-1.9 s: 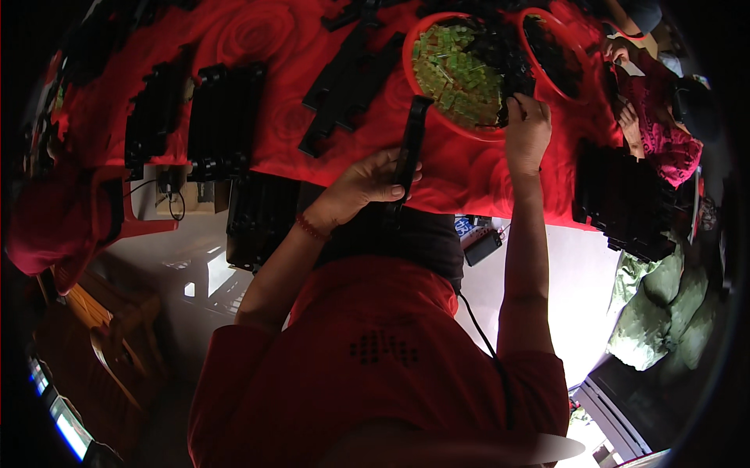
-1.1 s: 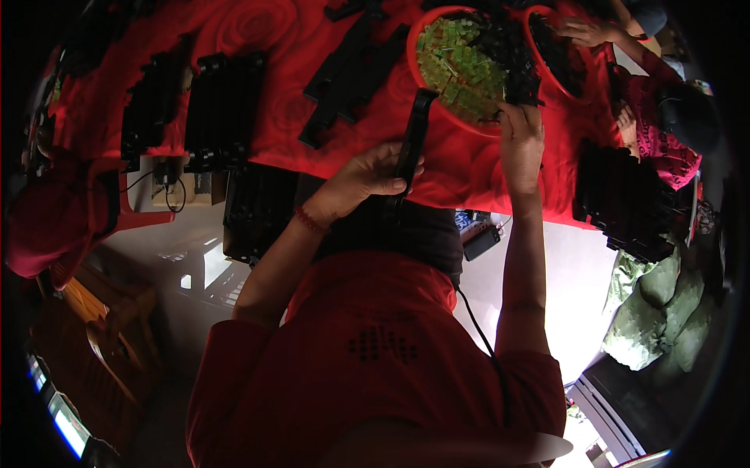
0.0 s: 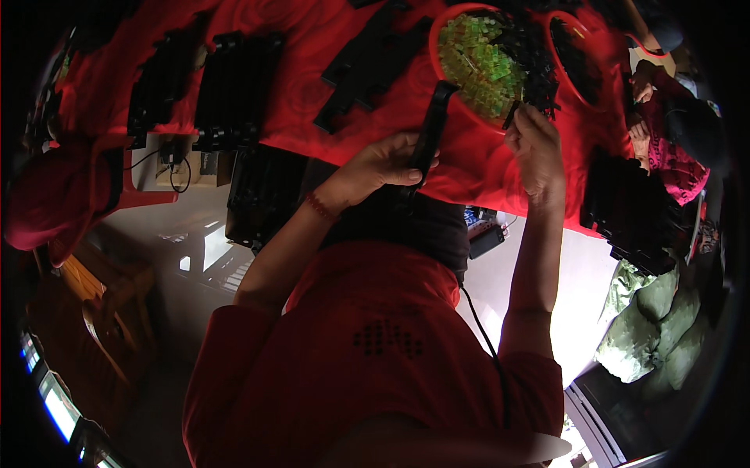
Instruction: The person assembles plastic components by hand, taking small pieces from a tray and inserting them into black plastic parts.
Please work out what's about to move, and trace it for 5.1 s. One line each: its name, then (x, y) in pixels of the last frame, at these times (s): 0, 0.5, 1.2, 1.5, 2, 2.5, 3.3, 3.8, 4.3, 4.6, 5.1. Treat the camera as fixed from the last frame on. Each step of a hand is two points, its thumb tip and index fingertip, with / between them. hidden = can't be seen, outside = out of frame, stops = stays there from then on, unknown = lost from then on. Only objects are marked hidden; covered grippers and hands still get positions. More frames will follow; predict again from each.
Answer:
long black plastic slide: (428, 138) (427, 137) (420, 162) (415, 177) (420, 184) stops
small black plastic insert: (511, 115) (498, 133) (462, 158) (463, 168) (455, 180) (441, 175) (423, 177) (424, 176) (427, 175) (422, 179) hidden
left hand: (422, 178)/(431, 139) (424, 175)/(432, 140) (414, 188)/(423, 161) (409, 203)/(420, 176) (413, 208)/(427, 181) (408, 200)/(427, 183) (400, 195)/(422, 183) (397, 193)/(424, 184) unknown
right hand: (517, 113)/(514, 117) (511, 128)/(494, 127) (472, 155)/(463, 147) (467, 171)/(462, 145) (470, 176)/(469, 163) (458, 169)/(459, 160) (427, 177)/(427, 172) (436, 172)/(438, 171) (440, 170)/(439, 165) (433, 173)/(435, 171) (427, 177)/(429, 179)

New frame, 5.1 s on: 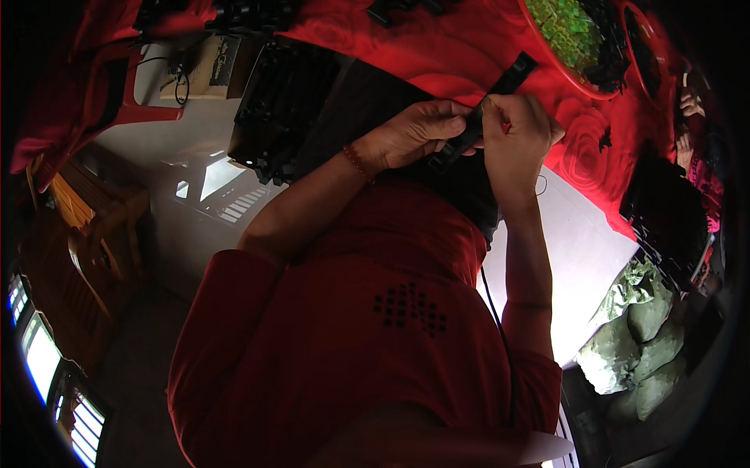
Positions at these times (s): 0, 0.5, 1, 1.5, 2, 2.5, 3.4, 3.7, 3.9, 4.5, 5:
long black plastic slide: (478, 116) (478, 119) (479, 120) (487, 106) (496, 118) (495, 120) (497, 127) (495, 124) (498, 118) (490, 69) (519, 72)
left hand: (461, 119)/(479, 117) (461, 119)/(485, 118) (477, 112)/(486, 123) (479, 113)/(477, 116) (483, 128)/(469, 127) (480, 126)/(480, 129) (481, 144)/(492, 135) (475, 141)/(498, 122) (451, 69)/(491, 93) (495, 74)/(497, 58) (505, 82)/(507, 64)
right hand: (488, 106)/(491, 107) (493, 103)/(496, 105) (496, 108)/(493, 107) (517, 109)/(520, 97) (526, 109)/(522, 101) (513, 113)/(518, 108) (531, 111)/(526, 109) (544, 103)/(529, 102) (549, 107)/(534, 107) (535, 110)/(520, 99) (585, 103)/(580, 77)

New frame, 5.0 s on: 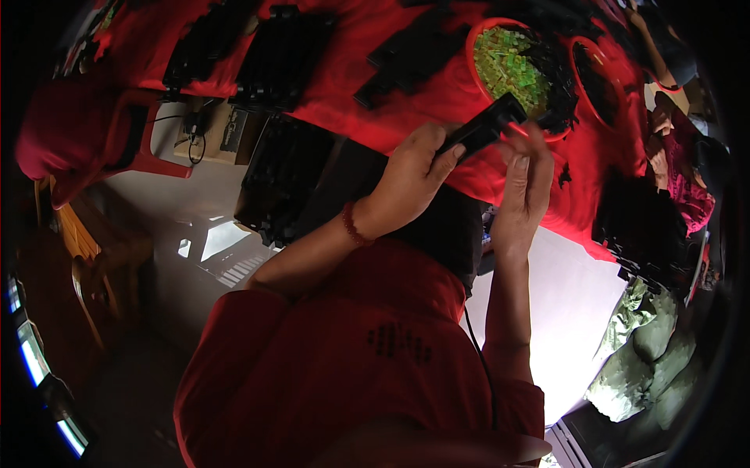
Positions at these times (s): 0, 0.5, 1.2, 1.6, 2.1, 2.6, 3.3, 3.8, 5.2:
long black plastic slide: (469, 137) (469, 165) (473, 151) (464, 139) (458, 139) (456, 137) (440, 141) (447, 135) (433, 140)
left hand: (457, 147)/(460, 131) (464, 169)/(462, 165) (470, 164)/(464, 157) (460, 176)/(460, 134) (445, 167)/(461, 123) (443, 163)/(457, 116) (431, 156)/(445, 125) (436, 149)/(446, 123) (419, 161)/(432, 143)
right hand: (522, 149)/(519, 129) (509, 145)/(506, 123) (514, 125)/(505, 113) (508, 94)/(496, 93) (511, 87)/(497, 79) (508, 81)/(490, 75) (509, 57)/(521, 59) (514, 65)/(524, 72) (460, 147)/(461, 134)

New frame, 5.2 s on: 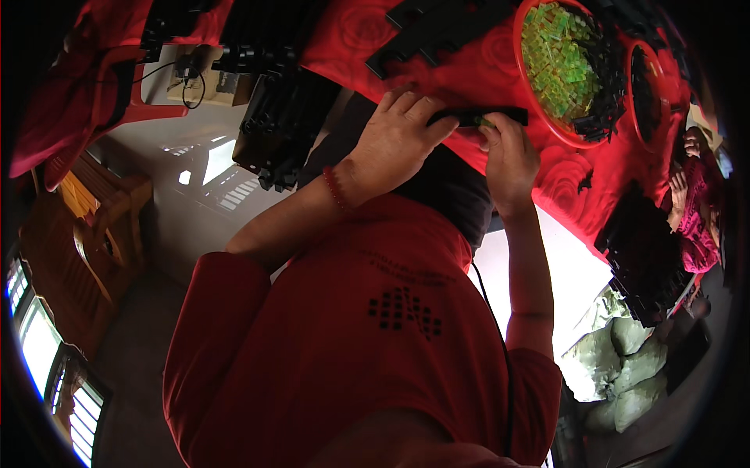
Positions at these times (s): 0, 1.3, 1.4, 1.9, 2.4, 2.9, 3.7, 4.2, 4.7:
long black plastic slide: (455, 117) (457, 117) (457, 119) (450, 117) (463, 111) (490, 126) (469, 124) (471, 123) (465, 128)
small translucent green insert: (485, 123) (486, 123) (485, 123) (506, 112) (520, 103) (550, 149) (503, 128) (499, 126) hidden
left hand: (434, 137)/(453, 121) (432, 126)/(452, 124) (432, 126)/(451, 124) (438, 123)/(450, 108) (456, 137)/(484, 135) (479, 143)/(485, 123) (460, 139)/(460, 114) (461, 138)/(463, 116) (455, 144)/(454, 120)
right hand: (484, 129)/(488, 116) (488, 128)/(486, 114) (490, 128)/(487, 114) (514, 118)/(516, 109) (532, 111)/(534, 100) (561, 161)/(570, 153) (501, 134)/(508, 125) (502, 130)/(507, 124) (561, 95)/(563, 87)

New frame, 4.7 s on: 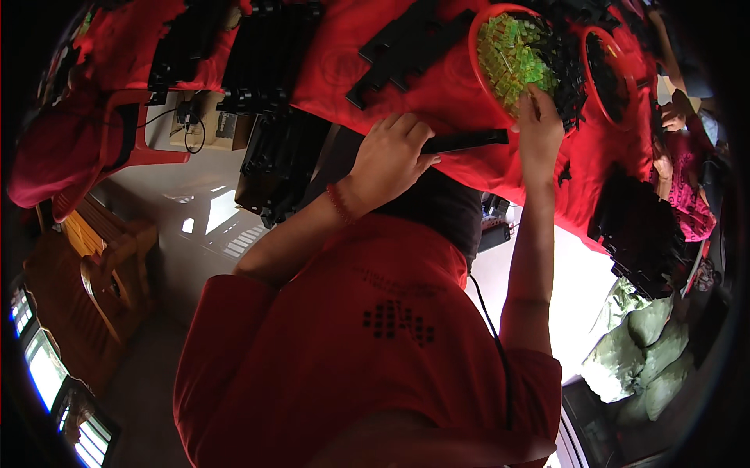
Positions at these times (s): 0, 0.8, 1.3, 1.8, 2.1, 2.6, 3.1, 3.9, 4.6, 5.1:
long black plastic slide: (441, 144) (452, 127) (448, 127) (453, 140) (447, 143) (342, 97) (289, 52) (293, 58) stops
long black plastic slide: (395, 29) (395, 29) (395, 29) (395, 29) (395, 29) (395, 29) (395, 29) (395, 29) (390, 22) (453, 76)
left hand: (434, 159)/(429, 137) (433, 152)/(438, 131) (431, 164)/(433, 142) (434, 161)/(430, 150) (426, 163)/(427, 150) (357, 96)/(338, 79) (293, 70)/(267, 51) (403, 55)/(381, 25) (387, 47)/(367, 39) (411, 93)/(425, 89)
right hand: (522, 97)/(525, 90) (445, 137)/(470, 125) (438, 150)/(459, 130) (443, 152)/(468, 147) (438, 153)/(463, 147) (459, 140)/(465, 112) (456, 141)/(449, 128) (454, 141)/(449, 129) (498, 106)/(498, 94) (511, 76)/(525, 75)

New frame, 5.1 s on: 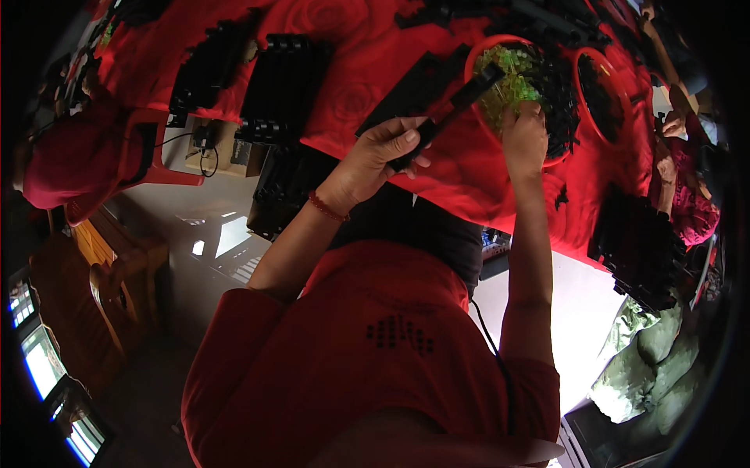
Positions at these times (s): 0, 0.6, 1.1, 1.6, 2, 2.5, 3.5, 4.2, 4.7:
long black plastic slide: (445, 113) (455, 154) (457, 155) (454, 158) (454, 152) (455, 152) (452, 149) (455, 150) (461, 150)
left hand: (412, 129)/(426, 125) (453, 190)/(456, 167) (449, 188)/(454, 166) (447, 192)/(454, 161) (445, 189)/(451, 159) (448, 190)/(454, 159) (448, 183)/(450, 154) (447, 184)/(450, 156) (445, 192)/(454, 147)
right hand: (507, 108)/(521, 105) (470, 145)/(477, 134) (478, 147)/(482, 141) (466, 155)/(464, 149) (460, 150)/(464, 145) (459, 147)/(462, 142) (457, 162)/(457, 149) (468, 147)/(478, 137) (455, 157)/(458, 153)

